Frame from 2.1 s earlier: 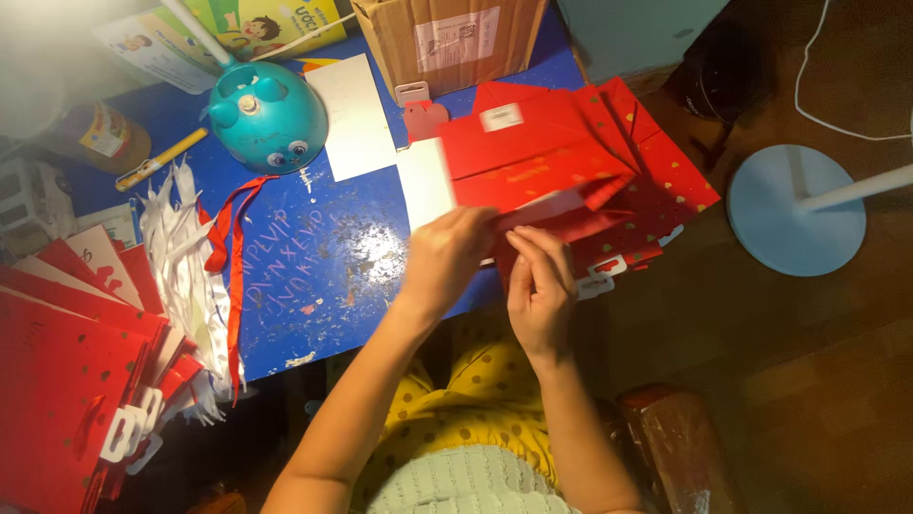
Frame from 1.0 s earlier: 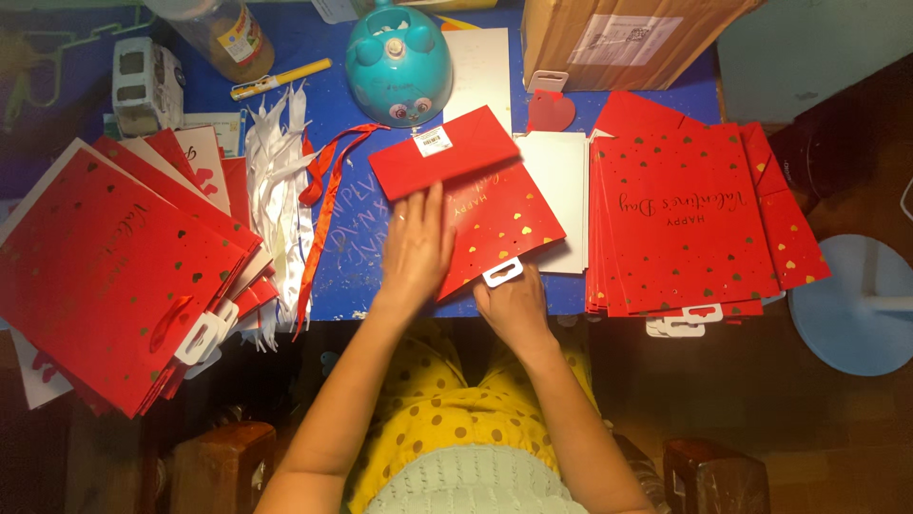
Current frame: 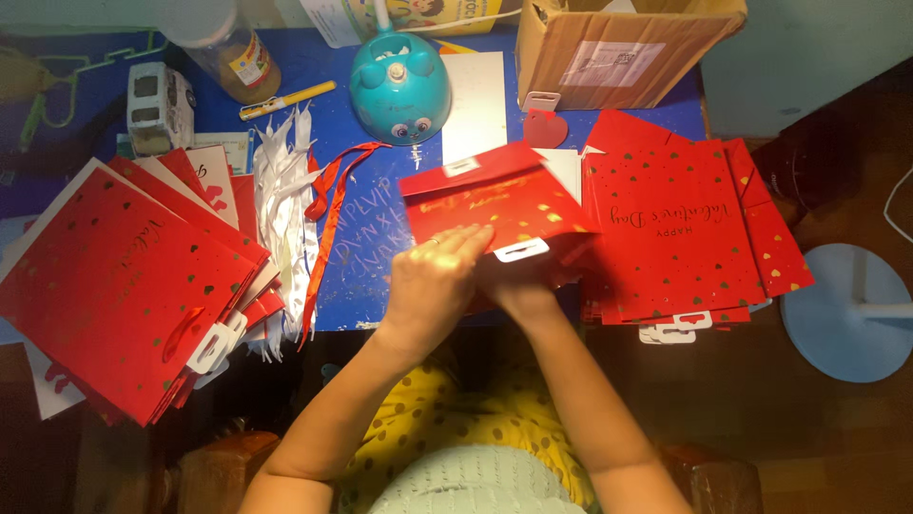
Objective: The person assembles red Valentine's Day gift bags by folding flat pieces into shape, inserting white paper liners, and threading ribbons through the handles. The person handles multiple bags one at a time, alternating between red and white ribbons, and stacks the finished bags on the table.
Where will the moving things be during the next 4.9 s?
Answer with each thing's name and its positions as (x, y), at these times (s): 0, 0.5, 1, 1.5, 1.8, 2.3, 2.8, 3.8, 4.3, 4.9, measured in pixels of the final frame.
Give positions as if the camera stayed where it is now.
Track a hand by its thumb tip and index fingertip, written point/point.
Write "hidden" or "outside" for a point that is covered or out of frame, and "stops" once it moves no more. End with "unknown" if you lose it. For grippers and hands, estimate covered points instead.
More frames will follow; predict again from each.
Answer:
red Valentine's Day gift bag: (492, 207) (497, 193) (453, 175) (441, 156) (441, 156) (441, 156) (441, 156) (427, 199) (454, 215) (439, 227)
white paper liner: (564, 171) (564, 171) (564, 171) (564, 171) (554, 198) (550, 239) (639, 209) (512, 245) (470, 257) (448, 232)
left hand: (463, 255)/(484, 230) (427, 118)/(424, 116) (388, 106)/(394, 85) (528, 280)/(543, 259) (502, 254)/(512, 220) (524, 233)/(526, 210) (517, 248)/(528, 214) (457, 279)/(451, 275) (468, 331)/(472, 305) (453, 328)/(458, 307)
right hand: (477, 252)/(481, 244) (465, 197)/(461, 185) (551, 234)/(557, 203) (535, 276)/(531, 231) (528, 269)/(531, 246) (527, 290)/(530, 273) (653, 246)/(657, 249) (483, 205)/(482, 197) (426, 185)/(429, 191) (399, 219)/(408, 220)

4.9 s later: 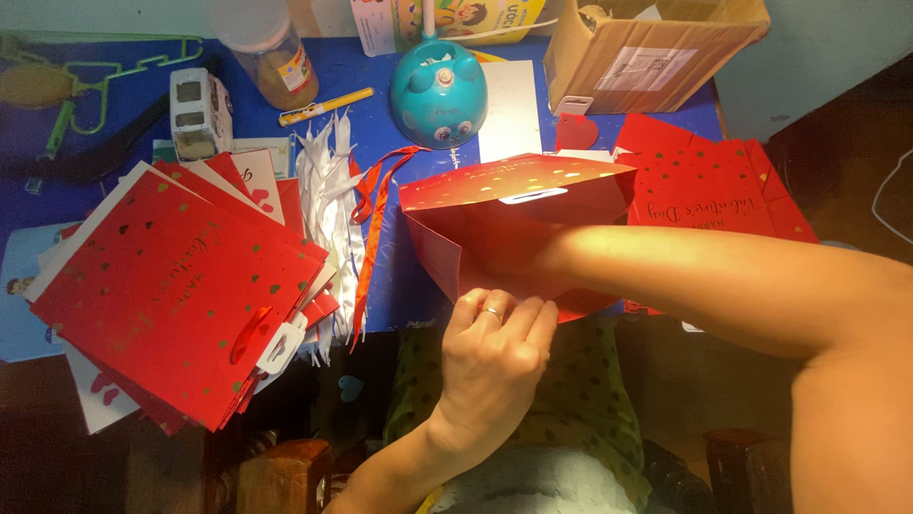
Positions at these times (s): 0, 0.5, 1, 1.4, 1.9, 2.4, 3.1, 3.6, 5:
red Valentine's Day gift bag: (511, 231) (510, 172) (506, 156) (492, 185) (510, 229) (521, 266) (518, 270) (507, 268) (507, 265)
white paper liner: (516, 237) (508, 198) hidden hidden hidden hidden hidden hidden hidden
red satin ribbon: (372, 236) (372, 236) (372, 236) (372, 236) (372, 236) (372, 236) (372, 236) (372, 236) (488, 241)
left hand: (539, 328)/(544, 306) (502, 235)/(503, 212) (470, 166)/(373, 103) (462, 211)/(435, 150) (454, 242)/(444, 195) (458, 275)/(442, 221) (442, 280)/(448, 253) (482, 274)/(453, 236) (489, 268)/(473, 254)
right hand: (452, 230)/(459, 231) (565, 170)/(553, 128) (560, 199)/(607, 104) (534, 218)/(536, 168) (561, 217)/(558, 176) (556, 249)/(557, 194) (560, 248)/(549, 230) (534, 257)/(539, 242) (504, 263)/(477, 272)

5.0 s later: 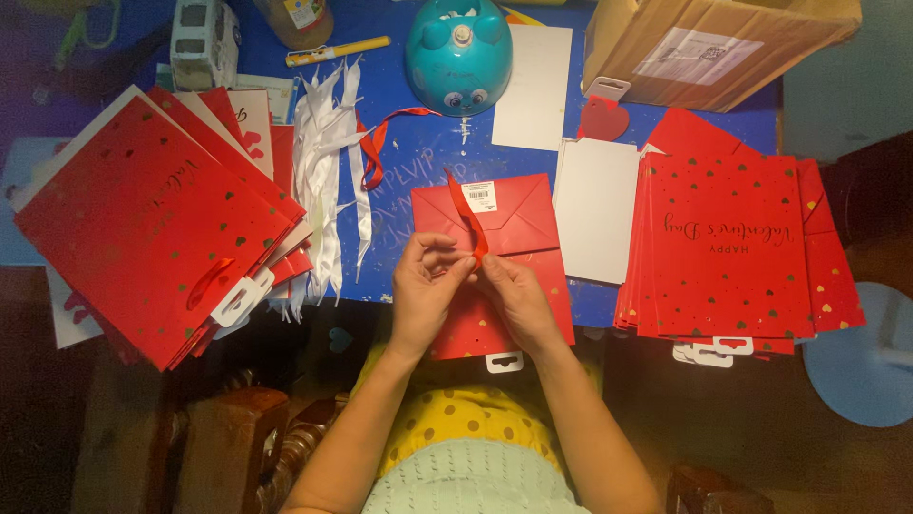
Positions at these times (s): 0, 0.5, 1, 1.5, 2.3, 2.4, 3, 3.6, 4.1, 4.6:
red Valentine's Day gift bag: (492, 260) (492, 260) (490, 264) (453, 235) (461, 216) (461, 216) (462, 217) (455, 214) stops
red satin ribbon: (472, 231) (521, 274) (563, 349) (535, 293) (501, 275) (501, 277) (506, 265) (489, 240) (466, 228) (490, 249)
left hand: (468, 260)/(455, 242) (474, 302)/(473, 291) (478, 371)/(488, 315) (496, 273)/(483, 264) (494, 259)/(505, 242) (494, 259)/(506, 243) (498, 261)/(506, 250) (459, 221)/(460, 221) (416, 201)/(416, 204) (499, 187)/(505, 184)
right hand: (488, 256)/(460, 260) (573, 241)/(553, 238) (700, 339)/(660, 334) (585, 271)/(563, 253) (514, 253)/(514, 260) (512, 257)/(511, 264) (512, 263)/(520, 271) (512, 257)/(532, 241) (517, 263)/(516, 233) (526, 258)/(524, 223)

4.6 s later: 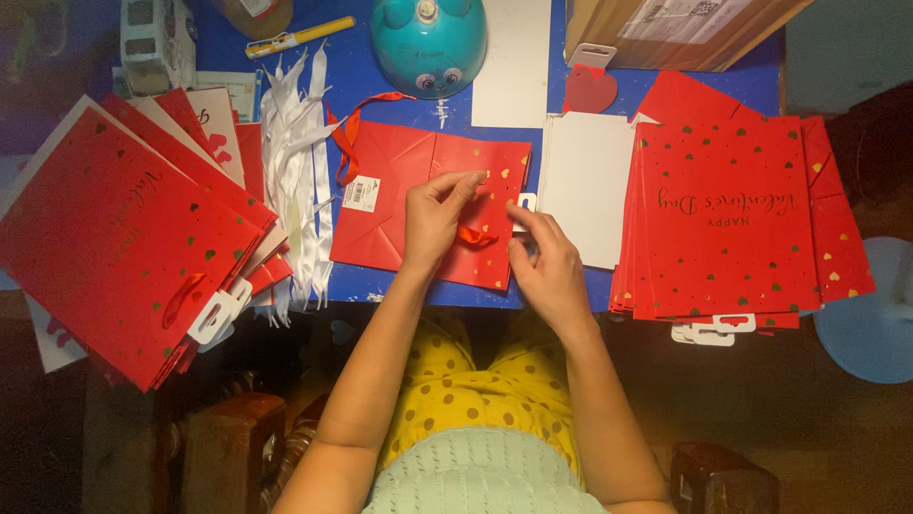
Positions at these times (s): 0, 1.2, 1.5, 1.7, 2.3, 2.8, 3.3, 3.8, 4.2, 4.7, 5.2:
red Valentine's Day gift bag: (432, 203) (433, 202) (432, 202) (432, 204) (436, 201) (437, 202) (436, 202) (427, 198) (438, 184) (459, 175) (473, 203)
red satin ribbon: (475, 236) (473, 232) (475, 230) (473, 229) (480, 211) (512, 197) (504, 205) (490, 216) (494, 213) hidden hidden
left hand: (482, 169)/(488, 165) (485, 179)/(490, 162) (484, 186)/(481, 159) (477, 185)/(483, 167) (456, 162)/(472, 145) (500, 191)/(501, 169) (508, 228)/(496, 170) (478, 226)/(473, 173) (500, 263)/(509, 220) (470, 273)/(466, 268) (381, 190)/(370, 171)
right hand: (515, 242)/(510, 206) (512, 193)/(511, 181) (507, 194)/(513, 183) (505, 195)/(511, 183) (509, 192)/(519, 181) (577, 172)/(572, 166) (579, 173)/(574, 166) (505, 261)/(488, 264) (537, 193)/(485, 189) (516, 255)/(499, 246) (559, 274)/(542, 246)

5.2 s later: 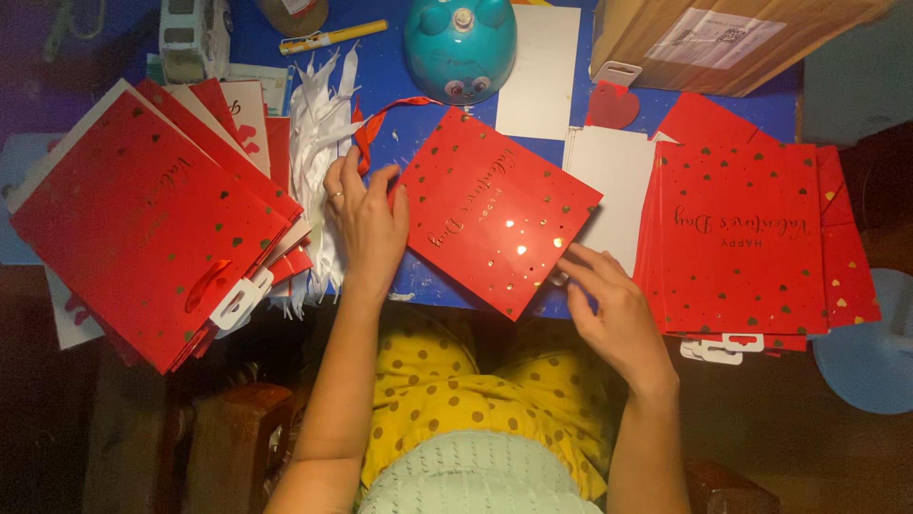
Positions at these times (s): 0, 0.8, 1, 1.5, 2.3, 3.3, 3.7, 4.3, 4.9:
red Valentine's Day gift bag: (492, 211) (479, 205) (479, 205) (479, 205) (471, 204) (473, 206) (474, 206) (483, 211) (479, 212)
red satin ribbon: (368, 134) (544, 272) (560, 274) (577, 325) (518, 300) (512, 278) (502, 273) (466, 232) (499, 245)
left hand: (401, 193)/(392, 174) (525, 284)/(520, 263) (531, 304)/(529, 286) (519, 298)/(512, 270) (492, 265)/(495, 245) (500, 273)/(502, 259) (487, 253)/(490, 255) (404, 191)/(407, 189) (475, 185)/(476, 184)
right hand: (573, 287)/(557, 258) (567, 271)/(531, 273) (578, 266)/(557, 261) (673, 275)/(659, 249) (531, 276)/(532, 273) (515, 276)/(517, 271) (511, 275)/(524, 272) (517, 276)/(554, 229) (531, 296)/(515, 287)

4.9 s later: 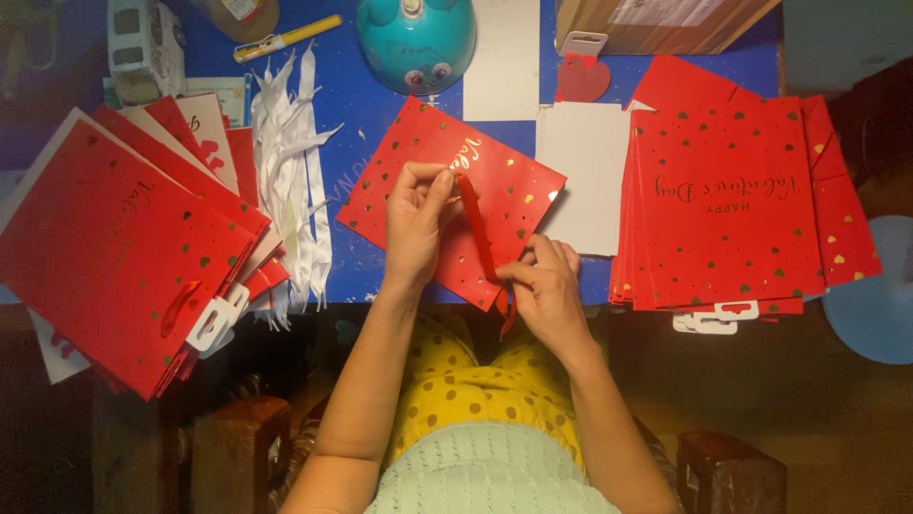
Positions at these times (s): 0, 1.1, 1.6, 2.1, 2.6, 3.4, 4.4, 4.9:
red satin ribbon: (478, 231) (500, 237) (502, 293) (479, 255) (481, 244) (485, 221) (510, 222) (532, 243)
left hand: (445, 172)/(447, 171) (505, 213)/(504, 210) (506, 214)/(503, 212) (503, 182)/(512, 191) (481, 206)/(495, 202) (485, 223)/(491, 198) (516, 258)/(499, 209) (502, 252)/(490, 214)
right hand: (516, 280)/(499, 273) (537, 243)/(537, 210) (525, 228)/(523, 210) (522, 218)/(521, 210) (529, 214)/(528, 207) (531, 209)/(533, 196) (603, 196)/(595, 197) (565, 240)/(542, 241)

